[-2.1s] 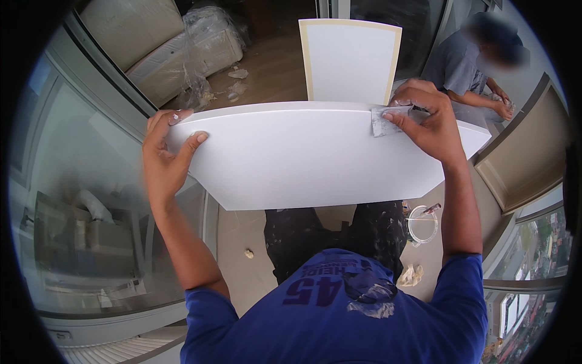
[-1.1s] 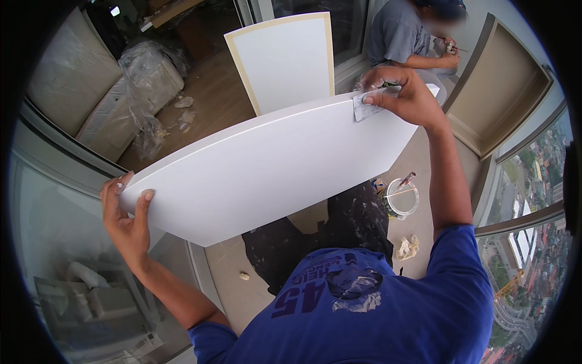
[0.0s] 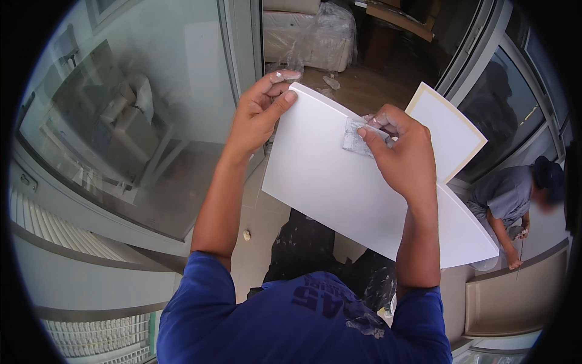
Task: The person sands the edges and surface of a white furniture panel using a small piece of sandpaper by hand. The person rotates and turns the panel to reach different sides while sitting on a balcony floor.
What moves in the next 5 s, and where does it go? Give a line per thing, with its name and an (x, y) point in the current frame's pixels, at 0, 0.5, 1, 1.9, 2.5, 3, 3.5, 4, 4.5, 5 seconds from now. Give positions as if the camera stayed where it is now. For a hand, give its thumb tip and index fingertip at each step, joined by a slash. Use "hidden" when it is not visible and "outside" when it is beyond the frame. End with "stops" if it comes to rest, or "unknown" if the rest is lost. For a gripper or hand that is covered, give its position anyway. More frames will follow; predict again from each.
white furniture panel: (359, 187) (360, 191) (359, 193) (362, 188) (361, 185) (366, 185) (364, 186) (363, 182) (370, 196) (371, 189)
small grey piece of sandpaper: (359, 136) (311, 91) (306, 92) (334, 107) (390, 140) (352, 111) (351, 112) (429, 170) (371, 133) (455, 198)
left hand: (297, 95)/(299, 80) (303, 110)/(306, 98) (302, 116)/(307, 100) (304, 114)/(308, 99) (301, 110)/(306, 94) (306, 112)/(311, 96) (302, 110)/(307, 95) (297, 109)/(299, 94) (296, 113)/(298, 100) (295, 107)/(297, 96)
right hand: (364, 130)/(375, 128) (306, 93)/(317, 91) (302, 90)/(317, 86) (327, 100)/(338, 98) (382, 135)/(392, 133) (344, 108)/(353, 103) (345, 110)/(354, 104) (421, 168)/(428, 162) (367, 132)/(374, 120) (450, 195)/(456, 189)

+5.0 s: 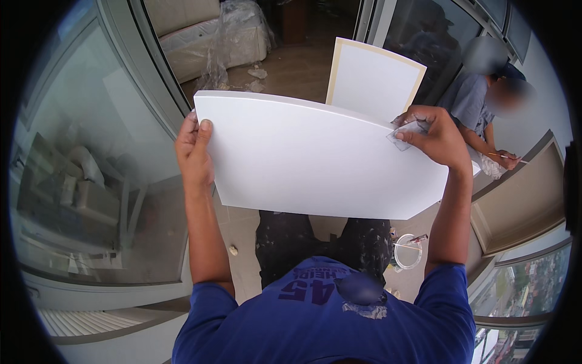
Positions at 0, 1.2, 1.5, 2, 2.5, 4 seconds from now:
white furniture panel: (314, 162) (339, 155) (333, 163) (327, 161) (327, 163) (288, 155)
small grey piece of sandpaper: (406, 135) (319, 103) (292, 96) (419, 138) (415, 132) (227, 95)
left hand: (206, 119)/(208, 107) (196, 122)/(198, 110) (181, 125)/(183, 114) (179, 125)/(183, 112) (180, 124)/(183, 112) (207, 120)/(207, 103)
right hand: (398, 134)/(403, 126) (204, 112)/(199, 104) (308, 117)/(294, 99) (422, 146)/(416, 130) (406, 137)/(407, 127) (248, 97)/(227, 90)

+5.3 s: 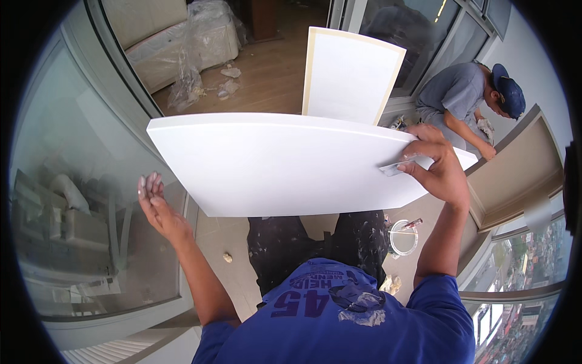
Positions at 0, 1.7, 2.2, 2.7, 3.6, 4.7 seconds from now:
white furniture panel: (305, 166) (337, 110) (331, 115) (359, 77) (320, 152) (322, 181)
small grey piece of sandpaper: (397, 167) hidden (464, 109) (393, 161) (294, 257) (293, 253)
left hand: (152, 198)/(143, 177) (88, 50)/(113, 29) unknown

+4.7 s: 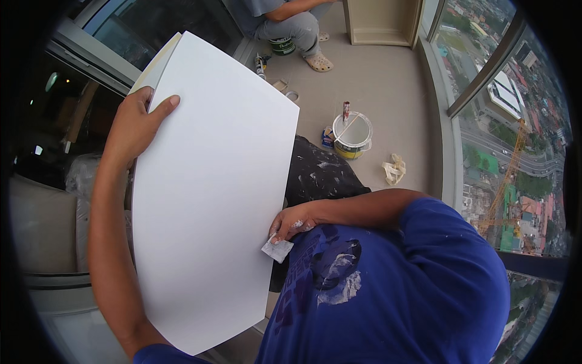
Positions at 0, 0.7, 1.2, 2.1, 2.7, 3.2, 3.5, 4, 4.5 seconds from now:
white furniture panel: (211, 200) (211, 188) (220, 169) (248, 112) (249, 104) (232, 114) (239, 106) stops
small grey piece of sandpaper: (277, 248) (291, 152) (225, 25) (254, 31) (269, 23) (262, 31) (248, 35) (234, 21) (312, 96)
left hand: (177, 105)/(152, 101) (171, 143)/(155, 116) (185, 126)/(168, 101) (212, 97)/(201, 75) (217, 95)/(199, 75) (215, 96)/(196, 76) (208, 98)/(192, 74) stops
right hand: (273, 243)/(271, 244) (293, 143)/(283, 144) (231, 25)/(222, 15) (254, 35)/(247, 25) (263, 27)/(262, 23) (257, 27)/(252, 28) (246, 35)/(240, 36) (232, 26)/(224, 23) (306, 94)/(305, 93)

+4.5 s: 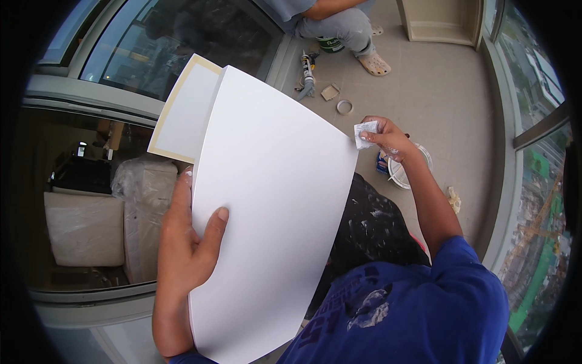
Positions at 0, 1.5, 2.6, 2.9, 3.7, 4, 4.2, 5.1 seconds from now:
white furniture panel: (266, 211) (256, 241) (258, 237) (259, 236) (259, 233) (262, 233) (262, 236) (264, 240)
small grey piece of sandpaper: (366, 135) (235, 88) (248, 90) (249, 97) (262, 94) (252, 78) (242, 72) (242, 81)
right hand: (358, 133)/(357, 129) (247, 106)/(234, 69) (258, 113)/(249, 76) (251, 119)/(242, 85) (258, 107)/(252, 77) (252, 89)/(245, 65) (246, 81)/(237, 70) (245, 111)/(230, 79)

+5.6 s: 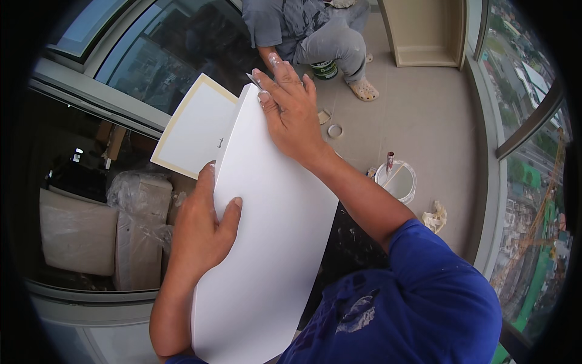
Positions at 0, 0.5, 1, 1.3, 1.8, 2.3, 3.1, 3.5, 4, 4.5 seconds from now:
small grey piece of sandpaper: (256, 82) (258, 88) (251, 107) (265, 84) (288, 111) (284, 103) (346, 161) (322, 144) (334, 152) (332, 146)
right hand: (263, 98)/(256, 74) (261, 107)/(254, 80) (255, 130)/(244, 107) (274, 79)/(260, 73) (296, 111)/(282, 109) (293, 113)/(279, 103) (350, 166)/(341, 157) (324, 154)/(319, 136) (336, 157)/(330, 148) (329, 147)/(323, 139)

